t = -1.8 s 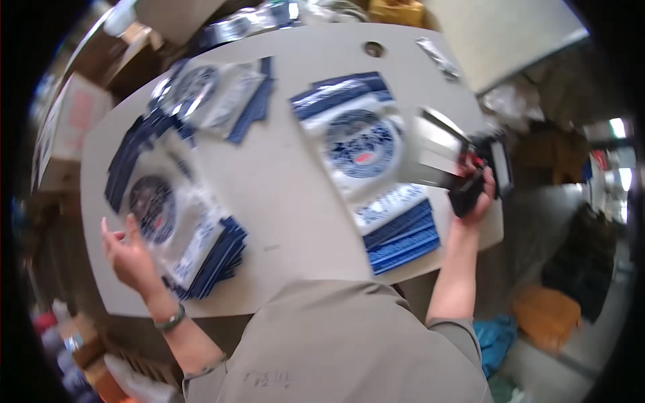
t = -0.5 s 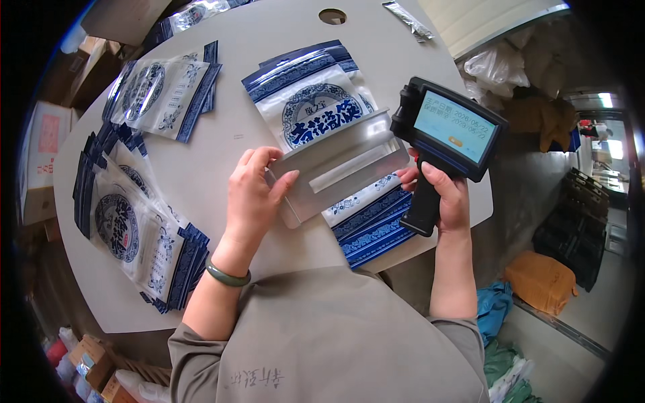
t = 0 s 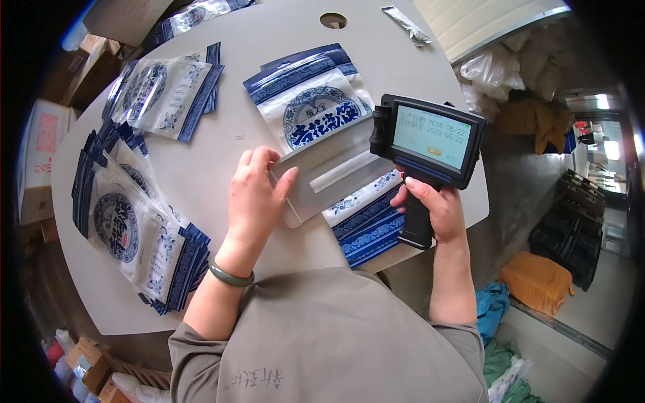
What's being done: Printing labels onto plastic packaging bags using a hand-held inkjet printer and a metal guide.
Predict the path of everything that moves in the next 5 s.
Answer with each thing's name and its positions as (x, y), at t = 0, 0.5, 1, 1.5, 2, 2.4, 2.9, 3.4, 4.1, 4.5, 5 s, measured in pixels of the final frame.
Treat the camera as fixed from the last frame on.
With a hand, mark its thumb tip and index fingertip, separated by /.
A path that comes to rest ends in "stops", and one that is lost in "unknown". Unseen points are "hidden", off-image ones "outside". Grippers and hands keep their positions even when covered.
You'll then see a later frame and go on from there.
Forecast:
black handheld inkjet printer: (427, 153) (410, 164) (371, 182) (382, 168) (461, 131) (454, 138) (456, 144) (454, 144) (454, 136) (455, 155) (423, 169)
slotted metal guide plate: (333, 169) (323, 175) (311, 178) (325, 170) (339, 162) (357, 177) (377, 165) (372, 164) (345, 170) (349, 168) (338, 174)
blue and white plastic bag: (324, 131) (324, 131) (324, 131) (324, 131) (324, 131) (324, 131) (310, 139) (127, 229) stops
right hand: (411, 181)/(403, 168) (396, 199)/(392, 189) (364, 222)/(365, 196) (377, 205)/(383, 194) (449, 145)/(434, 133) (448, 146)/(426, 132) (453, 151)/(431, 135) (450, 146)/(429, 134) (436, 150)/(429, 136) (438, 173)/(430, 159) (407, 196)/(403, 190)

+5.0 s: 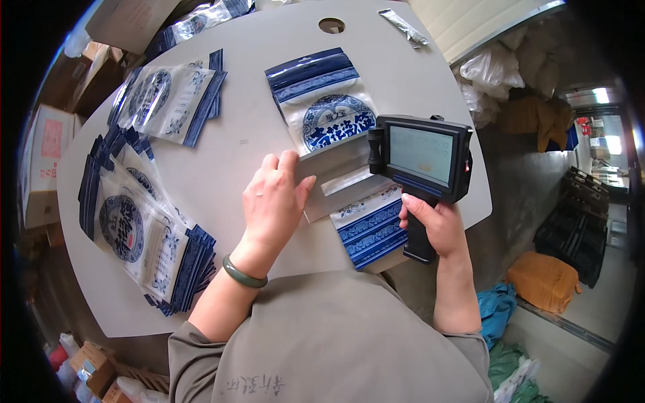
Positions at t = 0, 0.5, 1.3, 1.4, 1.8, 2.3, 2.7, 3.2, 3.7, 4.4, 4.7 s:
black handheld inkjet printer: (423, 168) (422, 169) (380, 183) (400, 176) (463, 146) (461, 142) (465, 150) (465, 149) (468, 142) (475, 147) (465, 143)
slotted metal guide plate: (341, 176) (339, 178) (325, 177) (329, 179) (350, 172) (368, 156) (378, 131) (380, 131) (393, 125) (397, 138) (382, 145)
blue and white plastic bag: (341, 137) (341, 137) (341, 137) (341, 137) (341, 137) (341, 137) (341, 137) (341, 137) (321, 137) (155, 187) (132, 226)
left hand: (308, 181)/(295, 164) (308, 180)/(298, 162) (304, 176)/(297, 164) (304, 176)/(298, 165) (298, 165)/(293, 160) (301, 136)/(289, 149) (314, 128)/(285, 137) (293, 123)/(278, 122) (286, 114)/(274, 116) (111, 198)/(111, 195) (105, 230)/(94, 231)
right hand: (408, 195)/(405, 190) (405, 203)/(404, 196) (372, 222)/(378, 208) (389, 213)/(395, 205) (444, 163)/(436, 148) (456, 147)/(439, 134) (463, 150)/(444, 136) (463, 149)/(449, 134) (466, 147)/(456, 134) (473, 149)/(460, 133) (464, 145)/(446, 133)

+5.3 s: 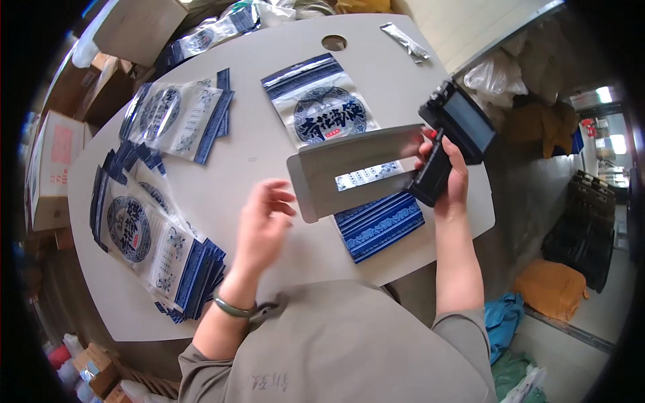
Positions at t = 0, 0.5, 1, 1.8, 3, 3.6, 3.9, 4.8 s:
black handheld inkjet printer: (453, 133) (431, 102) (455, 144) (430, 148) (369, 172) (416, 137) (446, 127) (446, 131)
slotted metal guide plate: (358, 171) (342, 156) (346, 153) (334, 159) (319, 156) (334, 157) (341, 150) (354, 168)
left hand: (286, 214)/(287, 185) (303, 178)/(282, 161) (316, 171)/(285, 137) (303, 207)/(332, 183) (309, 211)/(325, 199) (299, 207)/(327, 193) (300, 206)/(326, 193) (336, 226)/(346, 210)
right hand: (449, 139)/(428, 130) (423, 117)/(405, 112) (437, 172)/(429, 157) (420, 178)/(412, 169) (365, 214)/(363, 187) (406, 173)/(411, 170) (429, 151)/(423, 148) (433, 142)/(415, 136)

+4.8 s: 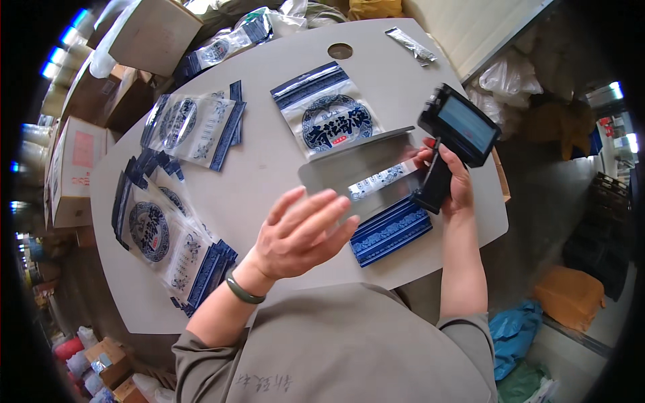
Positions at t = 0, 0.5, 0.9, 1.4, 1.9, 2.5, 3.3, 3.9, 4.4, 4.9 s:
black handheld inkjet printer: (453, 136) (470, 151) (476, 150) (486, 158) (485, 152) (484, 153) (449, 130) (449, 133) (441, 128) (429, 148)
slotted metal guide plate: (363, 175) (374, 143) (376, 157) (406, 130) (423, 129) (426, 136) (344, 174) (346, 172) (344, 173) (340, 178)
blue and white plastic bag: (343, 141) (343, 141) (343, 141) (343, 141) (329, 150) (167, 238) (158, 237) stops
left hand: (339, 233)/(348, 218) (308, 137)/(322, 127) (331, 171)/(327, 151) (312, 133)/(288, 144) (283, 136)/(277, 134) (147, 254)/(145, 262) (304, 192)/(293, 181) (305, 183)/(283, 172) (304, 187)/(283, 177) (308, 187)/(289, 176)
right hand: (440, 149)/(423, 143) (458, 153)/(445, 141) (461, 156)/(449, 140) (480, 156)/(466, 141) (483, 155)/(472, 141) (483, 152)/(470, 140) (435, 145)/(420, 140) (437, 146)/(422, 141) (428, 142)/(416, 138) (416, 183)/(411, 173)

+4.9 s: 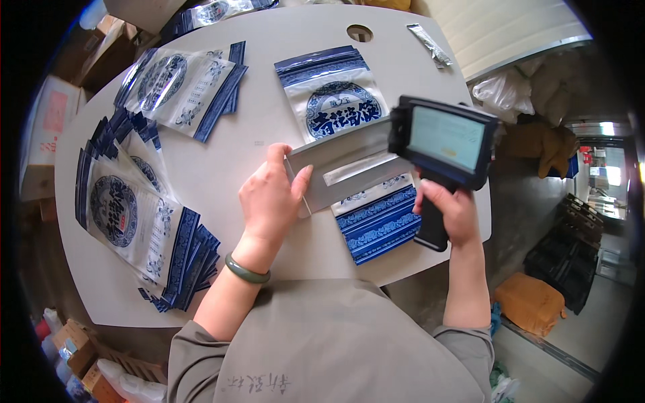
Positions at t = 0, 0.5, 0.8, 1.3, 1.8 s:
black handheld inkjet printer: (443, 153) (383, 181) (373, 181) (427, 156) (466, 145)
slotted metal guide plate: (345, 166) (322, 167) (319, 163) (343, 165) (362, 167)
left hand: (306, 171)/(287, 156) (310, 168)/(292, 154) (312, 169)/(295, 155) (309, 169)/(293, 155) (309, 165)/(300, 154)
right hand: (426, 184)/(420, 173) (379, 224)/(379, 208) (370, 225)/(371, 206) (415, 191)/(420, 191) (451, 162)/(437, 143)

